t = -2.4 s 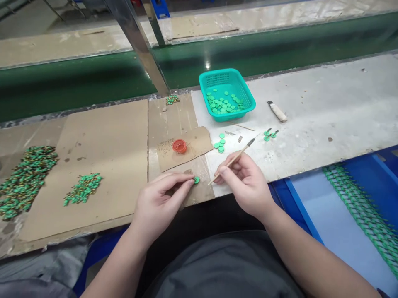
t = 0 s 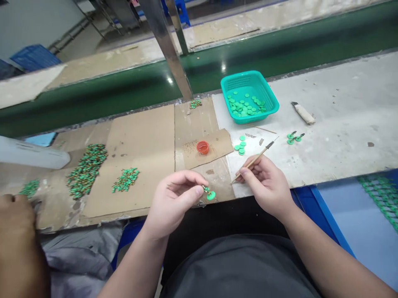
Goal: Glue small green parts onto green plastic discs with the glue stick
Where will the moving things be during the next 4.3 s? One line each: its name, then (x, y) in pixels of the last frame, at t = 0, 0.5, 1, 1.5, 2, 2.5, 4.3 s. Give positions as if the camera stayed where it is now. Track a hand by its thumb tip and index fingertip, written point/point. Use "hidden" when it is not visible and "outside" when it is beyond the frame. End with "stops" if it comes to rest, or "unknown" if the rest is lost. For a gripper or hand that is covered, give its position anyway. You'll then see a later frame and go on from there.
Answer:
thin wooden glue stick: (252, 162) (250, 165) (251, 165) (251, 167) (250, 167) (289, 200) (233, 185)
green plastic disc: (211, 196) (207, 207) (215, 210) (221, 226) (220, 222) hidden hidden
small green and brown part: (206, 190) (204, 197) (211, 199) (218, 218) (217, 216) hidden hidden
green plastic disc: (259, 153) (259, 153) (259, 153) (259, 153) (259, 153) (259, 153) (227, 172)
left hand: (213, 186)/(205, 188) (207, 191)/(203, 196) (218, 196)/(208, 198) (232, 212)/(210, 210) (237, 205)/(209, 207) (261, 155)/(251, 160) (190, 210)/(194, 208)
right hand: (239, 168)/(243, 172) (237, 169)/(240, 176) (239, 170)/(241, 176) (241, 171)/(242, 176) (240, 171)/(242, 177) (279, 201)/(278, 206) (225, 171)/(228, 177)

